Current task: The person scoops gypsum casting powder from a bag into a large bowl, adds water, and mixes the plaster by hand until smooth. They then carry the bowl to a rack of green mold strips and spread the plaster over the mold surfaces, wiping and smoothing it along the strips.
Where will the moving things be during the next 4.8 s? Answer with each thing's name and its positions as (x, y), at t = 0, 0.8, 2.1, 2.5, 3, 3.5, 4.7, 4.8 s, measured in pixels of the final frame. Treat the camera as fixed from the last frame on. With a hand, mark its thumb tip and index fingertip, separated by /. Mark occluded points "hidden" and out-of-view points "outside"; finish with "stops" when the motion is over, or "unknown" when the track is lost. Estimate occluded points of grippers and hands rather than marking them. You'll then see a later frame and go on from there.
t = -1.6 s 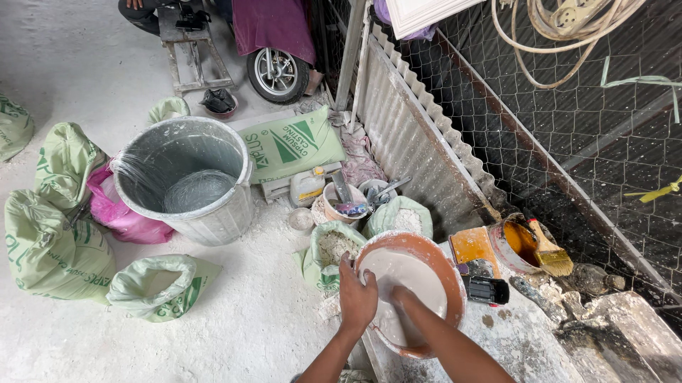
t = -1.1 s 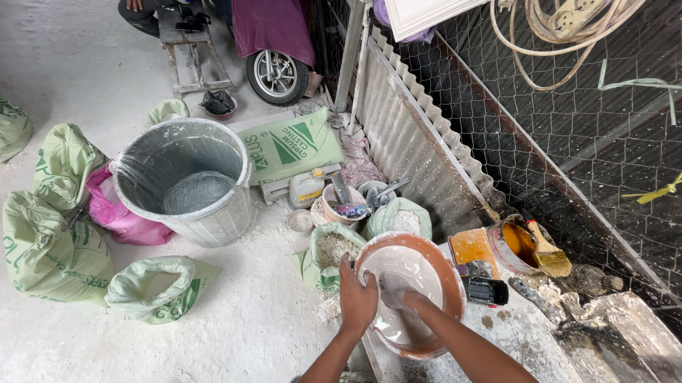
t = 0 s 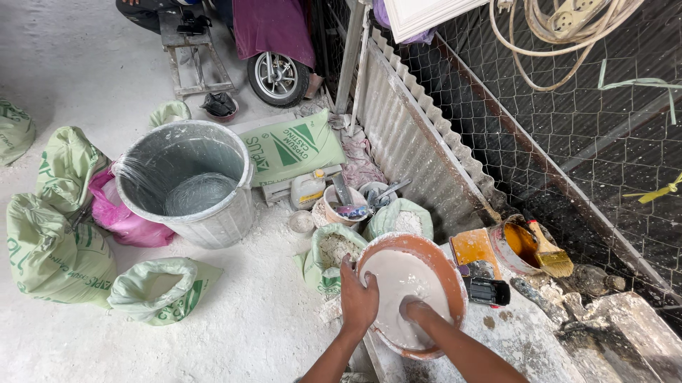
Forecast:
left hand: (368, 274)/(345, 255) (370, 274)/(347, 254) (357, 270)/(332, 255) stops

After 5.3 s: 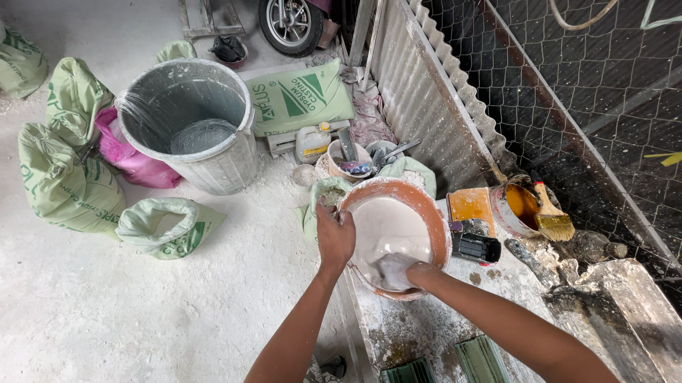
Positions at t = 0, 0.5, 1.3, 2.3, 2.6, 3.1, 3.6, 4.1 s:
large orange mixing bowl: (393, 237) (394, 237) (393, 238) (396, 238) (397, 241) (399, 247) stops
left hand: (346, 212)/(323, 197) (344, 211)/(324, 196) (344, 210)/(321, 196) (346, 212)/(325, 198) (352, 218)/(328, 204) (361, 229)/(341, 208) (365, 236)/(345, 214) (364, 236)/(345, 215)
right hand: (381, 280)/(380, 272) (396, 255)/(400, 255) (361, 245)/(360, 239) (373, 257)/(370, 244) (380, 272)/(376, 262) (395, 269)/(397, 255) (383, 284)/(387, 274) (373, 277)/(377, 273)

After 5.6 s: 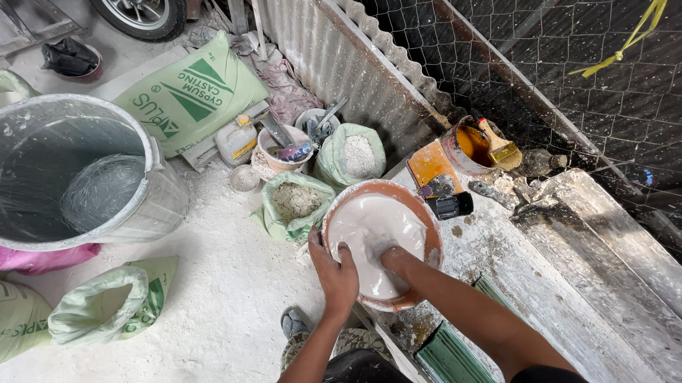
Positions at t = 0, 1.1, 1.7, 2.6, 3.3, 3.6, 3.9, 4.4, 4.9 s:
left hand: (342, 246)/(313, 228) (342, 242)/(314, 224) (328, 236)/(299, 222) (321, 232)/(293, 219) stops
right hand: (368, 249)/(367, 243) (370, 276)/(370, 275) (356, 270)/(354, 268) (366, 277)/(373, 268) (357, 239)/(364, 236) (363, 257)/(369, 253) (356, 243)/(362, 240) (358, 259)/(362, 257) (338, 254)/(339, 252)

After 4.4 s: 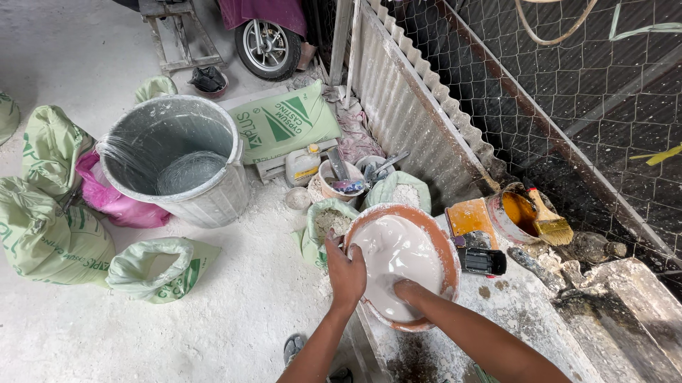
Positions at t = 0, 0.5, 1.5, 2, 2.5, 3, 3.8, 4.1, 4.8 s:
left hand: (354, 247)/(331, 229) (356, 247)/(333, 230) (357, 247)/(334, 228) (355, 250)/(334, 230) (356, 251)/(334, 231) (359, 233)/(335, 214) (374, 233)/(358, 212) stops
right hand: (381, 298)/(386, 298) (362, 281)/(364, 281) (411, 301)/(410, 301) (387, 288)/(385, 285) (380, 297)/(375, 287) (389, 315)/(390, 308) (391, 325)/(394, 325) (389, 305)/(391, 307) (393, 323)/(400, 327)

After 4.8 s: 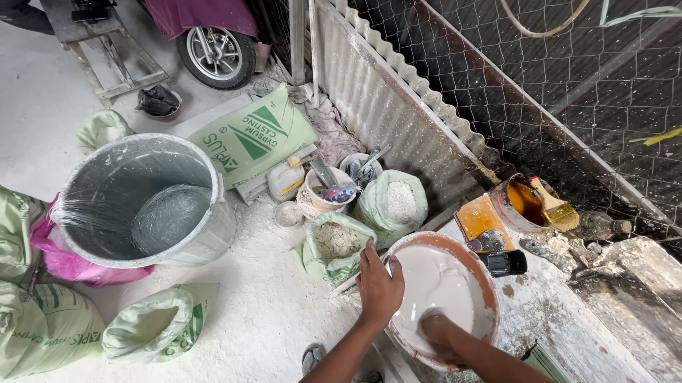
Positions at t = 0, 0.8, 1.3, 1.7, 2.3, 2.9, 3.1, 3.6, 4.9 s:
right hand: (416, 330)/(422, 331) (429, 336)/(437, 334) (444, 335)/(449, 334) (429, 332)/(432, 332) (446, 330)/(444, 326) (421, 314)/(420, 309) (412, 330)/(407, 325) (417, 311)/(413, 303) (399, 312)/(395, 301)

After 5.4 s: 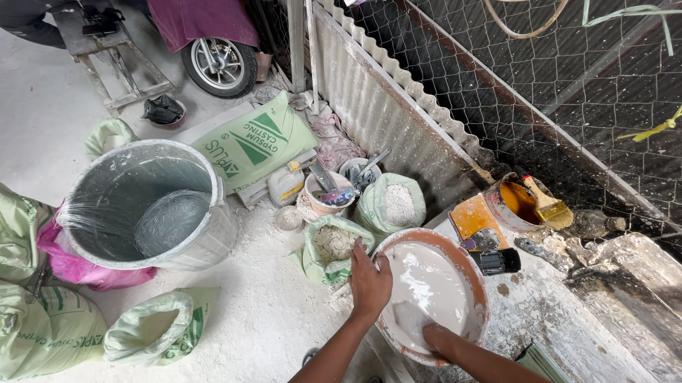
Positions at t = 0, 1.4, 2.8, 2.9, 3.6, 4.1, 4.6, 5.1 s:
right hand: (391, 326)/(387, 313) (408, 313)/(408, 313) (417, 304)/(416, 301) (410, 306)/(409, 303) (397, 319)/(397, 319) (406, 333)/(416, 337) (415, 329)/(414, 314) (412, 314)/(410, 297)

